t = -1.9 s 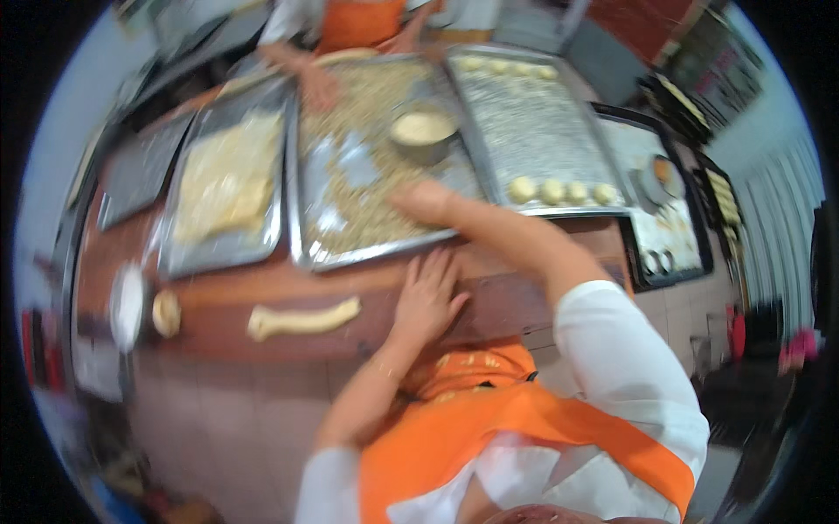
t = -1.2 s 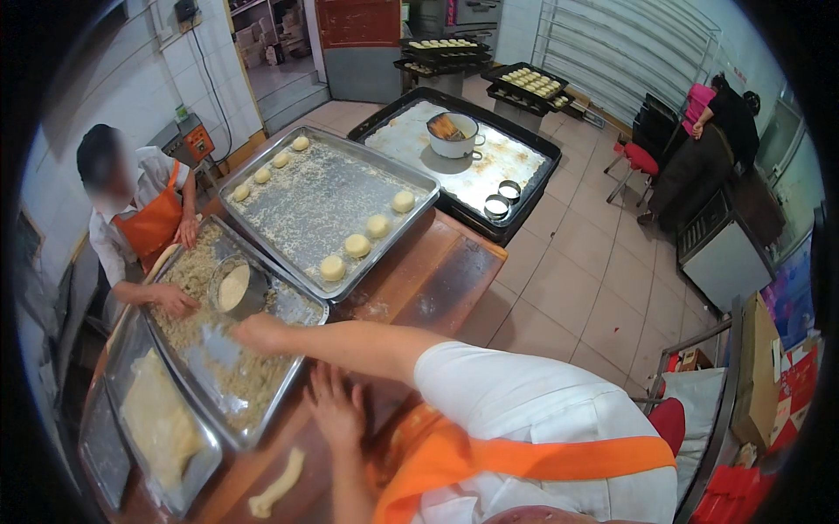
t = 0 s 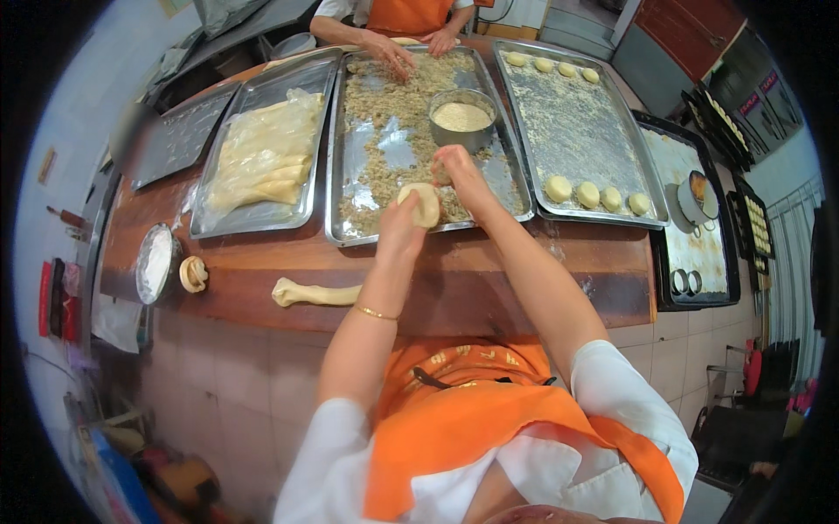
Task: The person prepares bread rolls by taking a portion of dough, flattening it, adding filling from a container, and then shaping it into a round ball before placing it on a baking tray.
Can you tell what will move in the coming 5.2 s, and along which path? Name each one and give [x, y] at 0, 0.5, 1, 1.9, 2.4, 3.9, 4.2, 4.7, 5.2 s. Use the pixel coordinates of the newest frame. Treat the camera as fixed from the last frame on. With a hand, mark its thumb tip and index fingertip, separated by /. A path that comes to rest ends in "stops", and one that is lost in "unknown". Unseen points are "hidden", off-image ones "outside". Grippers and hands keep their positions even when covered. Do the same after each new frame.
round filled dough bun: [419, 204] [410, 180] [416, 185] [430, 193] [431, 191] [483, 260] [489, 276] [501, 275] [494, 282]
left hand: [410, 188]/[422, 185] [411, 177]/[418, 171] [380, 166]/[411, 159] [419, 174]/[436, 167] [407, 179]/[425, 174] [455, 232]/[487, 226] [458, 255]/[499, 244] [482, 268]/[501, 245] [476, 280]/[501, 249]
right hand: [447, 148]/[434, 159] [424, 191]/[419, 174] [426, 180]/[426, 168] [432, 194]/[427, 161] [427, 207]/[415, 181] [466, 245]/[441, 232] [489, 273]/[445, 236] [518, 242]/[456, 244] [523, 238]/[459, 247]

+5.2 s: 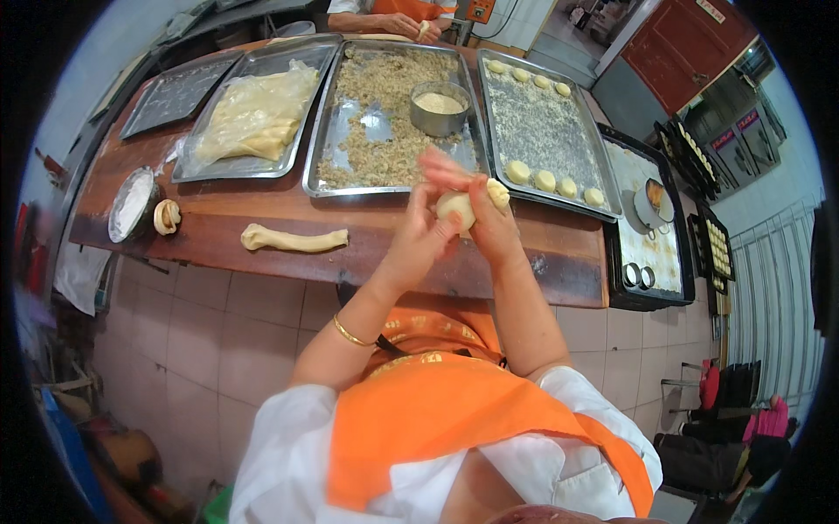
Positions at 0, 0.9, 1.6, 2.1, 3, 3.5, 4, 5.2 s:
round filled dough bun: [455, 211] [451, 215] [441, 218] [430, 211] [428, 219] [431, 228] [414, 256] [403, 257]
small dough scrap: hidden hidden hidden hidden [456, 213] [456, 237] [456, 255] [458, 253]
left hand: [440, 197]/[463, 190] [442, 202]/[452, 194] [426, 193]/[449, 199] [413, 192]/[432, 191] [415, 200]/[433, 204] [432, 206]/[442, 207] [414, 265]/[417, 243] [406, 220]/[401, 203]
right hand: [483, 172]/[428, 180] [472, 170]/[413, 187] [454, 178]/[421, 163] [453, 199]/[457, 198] [447, 216]/[449, 207] [450, 228]/[448, 221] [462, 258]/[455, 241] [497, 259]/[492, 250]

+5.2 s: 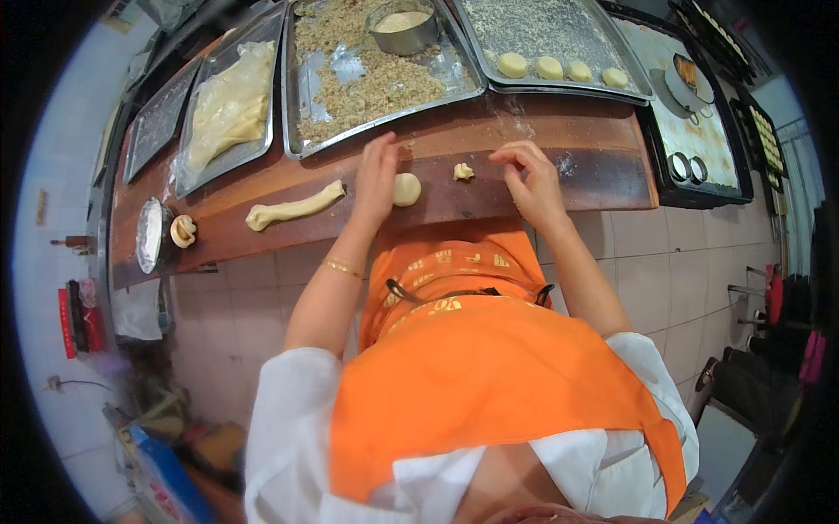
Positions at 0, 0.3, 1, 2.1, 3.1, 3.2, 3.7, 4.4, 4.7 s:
round filled dough bun: [405, 190] [398, 178] [503, 35] stops
long dough strip: [296, 208] [296, 208] [296, 208] [305, 206] [351, 197] [345, 196] [351, 199] [329, 204] [325, 205]
left hand: [397, 150]/[391, 135] [403, 181]/[389, 165] [382, 159]/[395, 151] [273, 220]/[264, 212] [282, 175]/[296, 177] [273, 179]/[288, 182] [294, 180]/[288, 176] [384, 189]/[386, 181] [389, 187]/[389, 178]
right hand: [509, 169]/[499, 159] [440, 187]/[432, 166] [495, 47]/[504, 27] [352, 193]/[348, 179] [366, 212]/[377, 198] [370, 211]/[381, 196] [399, 196]/[408, 179] [392, 190]/[400, 180] [405, 173]/[406, 181]

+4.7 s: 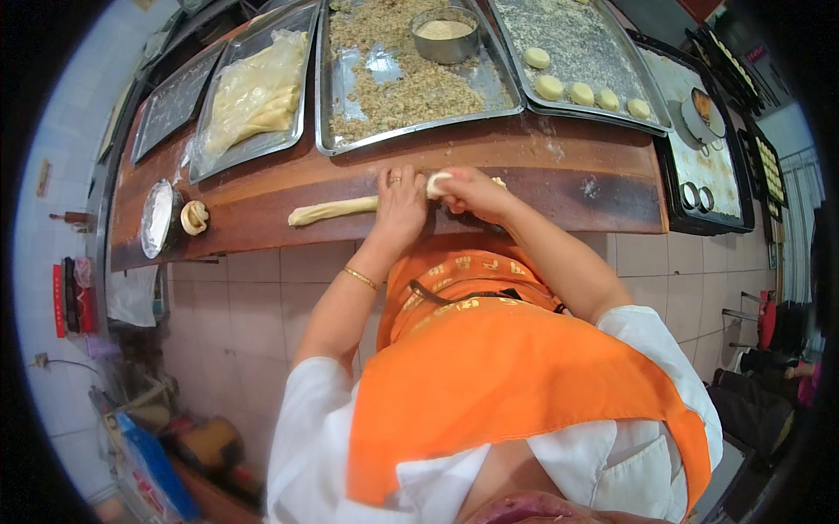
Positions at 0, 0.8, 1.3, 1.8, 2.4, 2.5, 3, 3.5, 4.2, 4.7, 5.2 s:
round filled dough bun: [439, 185] [466, 196] [468, 210] [468, 217] [473, 212] [469, 212] [471, 190] [474, 167] [400, 170] [395, 161] [398, 151]
clump of crumbly filling: hidden hidden hidden hidden hidden hidden hidden hidden [416, 110] [426, 70] [442, 73]
left hand: [419, 194]/[420, 184] [439, 181]/[438, 166] [452, 212]/[465, 196] [496, 175]/[503, 143] [473, 211]/[478, 181] [463, 216]/[466, 194] [461, 153]/[460, 152] [471, 158]/[473, 156] [390, 156]/[399, 146] [386, 149]/[395, 138] [389, 135]/[396, 125]
right hand: [440, 181]/[440, 189] [476, 190]/[477, 184] [518, 196]/[513, 184] [515, 220]/[505, 217] [540, 210]/[532, 206] [540, 211]/[532, 208] [544, 214]/[535, 212] [521, 151]/[519, 147] [410, 126]/[403, 108] [421, 51]/[410, 64] [442, 46]/[430, 64]

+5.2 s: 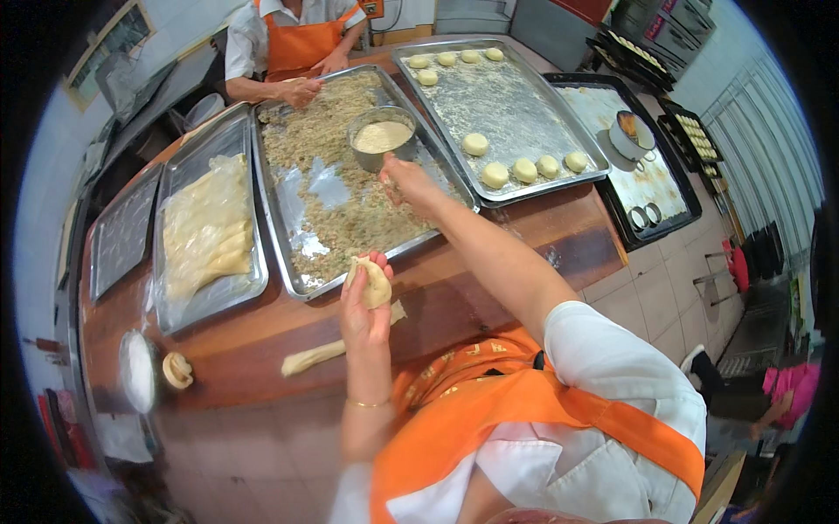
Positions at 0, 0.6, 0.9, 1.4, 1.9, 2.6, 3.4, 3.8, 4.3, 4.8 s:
round filled dough bun: [371, 282] [370, 241] [363, 230] [352, 211] [349, 206] [366, 220] [377, 227] [375, 226] [407, 237] [461, 252]
clump of crumbly filling: [391, 185] [396, 193] [387, 195] [372, 199] [355, 204] hidden hidden hidden hidden hidden
left hand: [359, 268]/[362, 254] [357, 226]/[366, 220] [349, 203]/[358, 194] [352, 204]/[356, 197] [319, 200]/[344, 181] [332, 205]/[353, 199] [354, 211]/[369, 208] [353, 214]/[366, 209] [374, 222]/[398, 206] [428, 239]/[451, 230]
right hand: [386, 156]/[376, 178] [386, 159]/[386, 180] [368, 213]/[353, 196] [369, 217]/[360, 202] [361, 211]/[354, 195] [367, 220]/[353, 195] [373, 227]/[354, 206] [377, 225]/[356, 209] [395, 260]/[378, 218] [440, 262]/[422, 214]

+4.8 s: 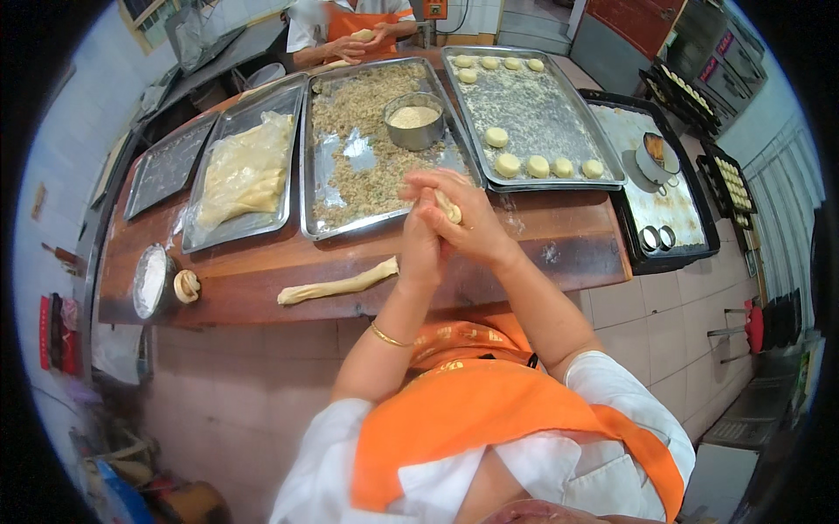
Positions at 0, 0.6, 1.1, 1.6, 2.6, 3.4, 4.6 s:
round filled dough bun: [446, 208] [472, 218] [471, 225] [474, 223] [470, 224] [469, 232] [449, 239]
left hand: [420, 193]/[444, 192] [446, 193]/[474, 196] [445, 200]/[476, 201] [445, 205]/[480, 209] [450, 216]/[466, 210] [462, 222]/[470, 217] [422, 217]/[450, 226]
right hand: [421, 207]/[415, 168] [463, 199]/[441, 184] [472, 188]/[441, 195] [493, 177]/[444, 192] [486, 184]/[442, 213] [481, 193]/[451, 209] [466, 238]/[469, 227]

